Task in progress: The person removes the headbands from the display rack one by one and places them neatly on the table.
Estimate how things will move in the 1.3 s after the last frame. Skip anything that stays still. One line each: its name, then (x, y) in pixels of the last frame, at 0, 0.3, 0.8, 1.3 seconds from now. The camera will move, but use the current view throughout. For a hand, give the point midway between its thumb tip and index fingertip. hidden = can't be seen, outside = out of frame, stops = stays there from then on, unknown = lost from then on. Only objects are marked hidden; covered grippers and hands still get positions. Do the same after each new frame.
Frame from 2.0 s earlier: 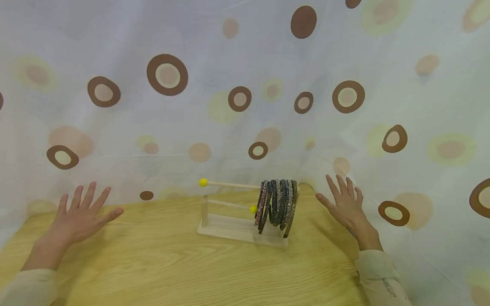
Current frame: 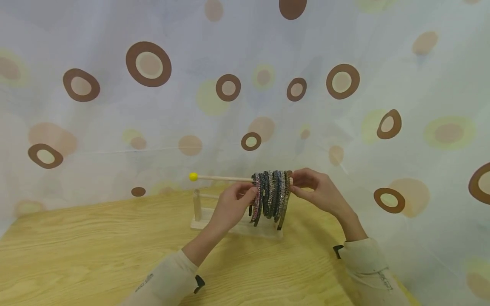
pink rhinestone headband: (255, 195) (251, 192) (241, 184) (223, 176)
left hand: (262, 186) (261, 186) (249, 179) (232, 175)

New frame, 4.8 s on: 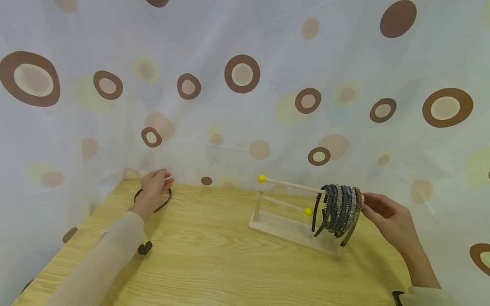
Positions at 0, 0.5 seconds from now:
left hand: (175, 170) (214, 160)

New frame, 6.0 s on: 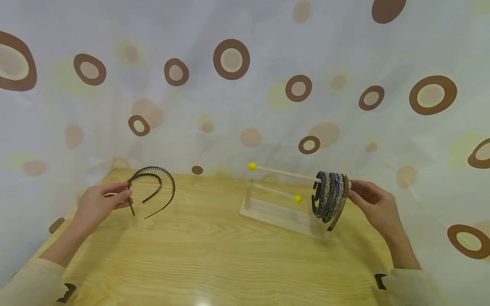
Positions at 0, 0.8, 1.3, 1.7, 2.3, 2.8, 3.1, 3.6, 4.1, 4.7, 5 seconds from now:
dark toothed headband: (152, 190) (133, 207) (128, 213) stops
left hand: (142, 185) (123, 205) (118, 211) (118, 206) (162, 181) (236, 180) (282, 189) (316, 203) (322, 213) stops

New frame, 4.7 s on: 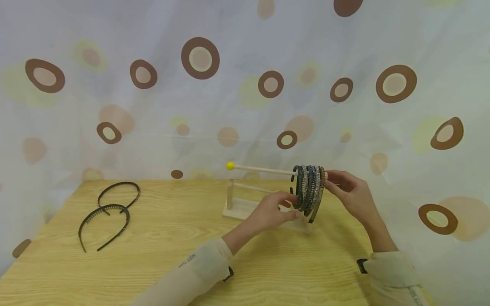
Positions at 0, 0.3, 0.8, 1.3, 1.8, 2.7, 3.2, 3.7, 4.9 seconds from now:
dark gray toothed headband: (298, 187) (298, 188) (284, 186) (277, 178) (262, 161) (216, 147) (195, 152) (174, 180) (159, 193)
left hand: (303, 204) (301, 203) (289, 196) (273, 182) (255, 167) (206, 149) (185, 149) (168, 168) (155, 181)

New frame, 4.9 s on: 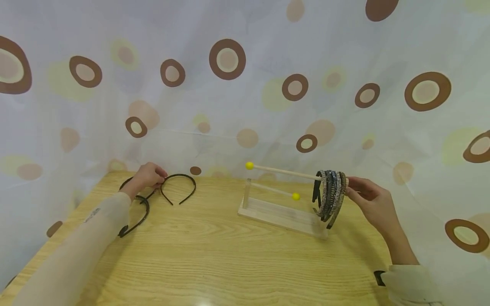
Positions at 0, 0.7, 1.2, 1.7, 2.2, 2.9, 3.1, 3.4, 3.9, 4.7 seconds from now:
silver rhinestone toothed headband: (320, 192) (320, 192) (320, 192) (320, 192) (320, 192) (320, 192) (321, 192) (322, 193) (315, 190) (311, 171)
left hand: (175, 177) (188, 159) (229, 166) (280, 190) (316, 204) (325, 209) (326, 206) (329, 205) (322, 200) (312, 181)

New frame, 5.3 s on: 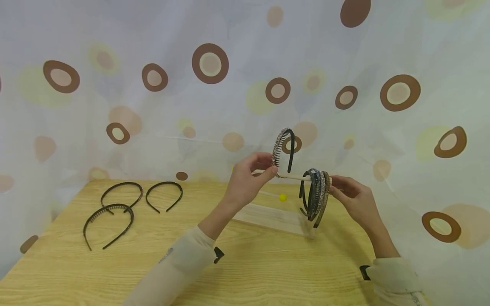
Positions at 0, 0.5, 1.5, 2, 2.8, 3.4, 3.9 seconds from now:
silver rhinestone toothed headband: (284, 152) (263, 149) (189, 201) (167, 218) (155, 221) stops
left hand: (281, 164) (255, 159) (179, 194) (159, 206) (147, 210) (148, 205) (160, 193)

